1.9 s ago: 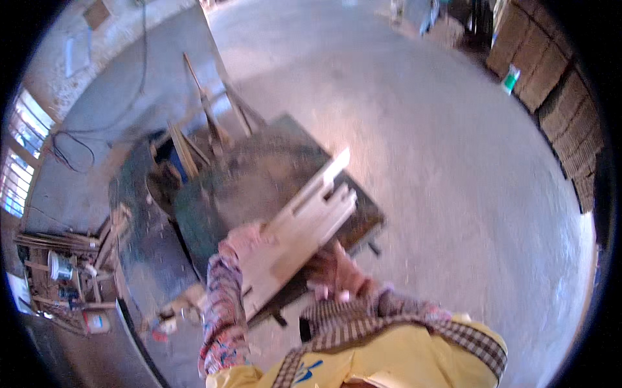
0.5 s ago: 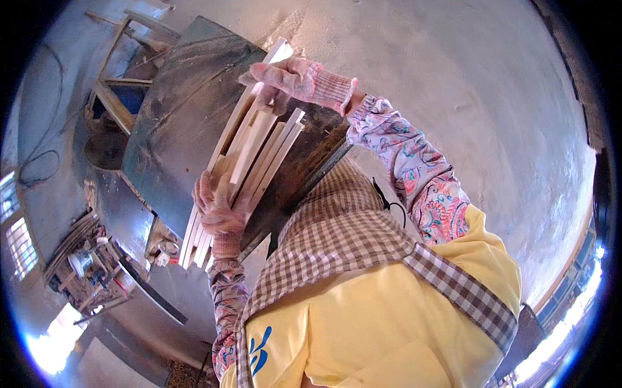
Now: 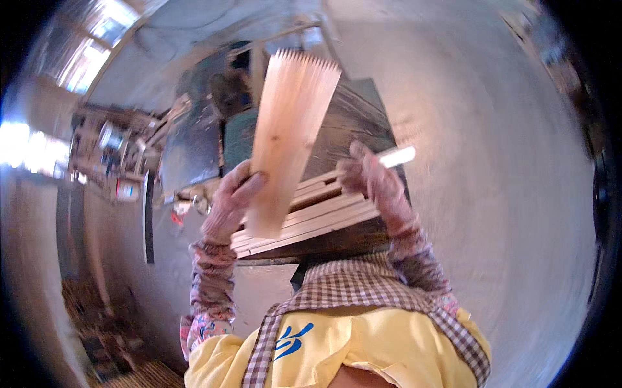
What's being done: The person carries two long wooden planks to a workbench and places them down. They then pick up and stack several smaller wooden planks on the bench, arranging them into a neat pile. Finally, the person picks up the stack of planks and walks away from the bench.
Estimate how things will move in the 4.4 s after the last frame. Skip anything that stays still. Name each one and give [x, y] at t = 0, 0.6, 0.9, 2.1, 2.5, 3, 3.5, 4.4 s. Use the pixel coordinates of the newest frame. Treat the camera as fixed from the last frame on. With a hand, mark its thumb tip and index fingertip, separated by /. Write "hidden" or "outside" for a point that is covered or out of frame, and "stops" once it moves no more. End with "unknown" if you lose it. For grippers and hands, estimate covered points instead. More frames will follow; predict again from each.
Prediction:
short wooden plank with finger-jointed end: [286, 141] [283, 126] [271, 126] [268, 103] [259, 107] [285, 116] [289, 119] [275, 110]
dark green sliding saw table: [326, 155] [326, 155] [326, 155] [317, 164] [311, 169] [321, 174] [318, 167] [310, 170]
left hand: [265, 176]/[269, 166] [283, 139]/[295, 134] [283, 162]/[269, 139] [276, 92]/[276, 85] [266, 99]/[262, 88] [184, 217]/[189, 218] [193, 218]/[197, 217] [237, 149]/[227, 130]
right hand: [372, 157]/[357, 147] [342, 153]/[341, 141] [311, 124]/[312, 117] [299, 91]/[296, 82] [295, 93]/[287, 85] [318, 108]/[315, 102] [314, 114]/[314, 105] [298, 108]/[306, 97]

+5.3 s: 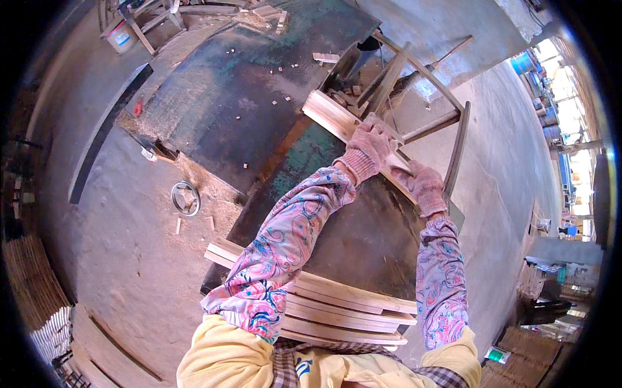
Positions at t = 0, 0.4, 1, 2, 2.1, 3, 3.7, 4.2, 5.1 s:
short wooden plank with finger-jointed end: [363, 141] [367, 137] [369, 133] [324, 243] [316, 259] [327, 278] [347, 295] [347, 295] [324, 308]
dark green sliding saw table: [335, 228] [337, 223] [337, 220] [356, 209] stops
left hand: [382, 156]/[388, 139] [383, 152]/[387, 137] [385, 148]/[387, 131] [356, 240]/[348, 230] [340, 261]/[344, 240] [178, 163]/[173, 156] [290, 270]/[303, 243] [336, 296]/[329, 271] [323, 289]/[335, 272]
right hand: [393, 174]/[408, 169] [396, 167]/[412, 165] [398, 158]/[409, 154] [376, 256]/[376, 245] [369, 276]/[368, 267] [338, 279]/[344, 270] [355, 313]/[380, 304] [332, 329]/[336, 312] [328, 340]/[319, 326]

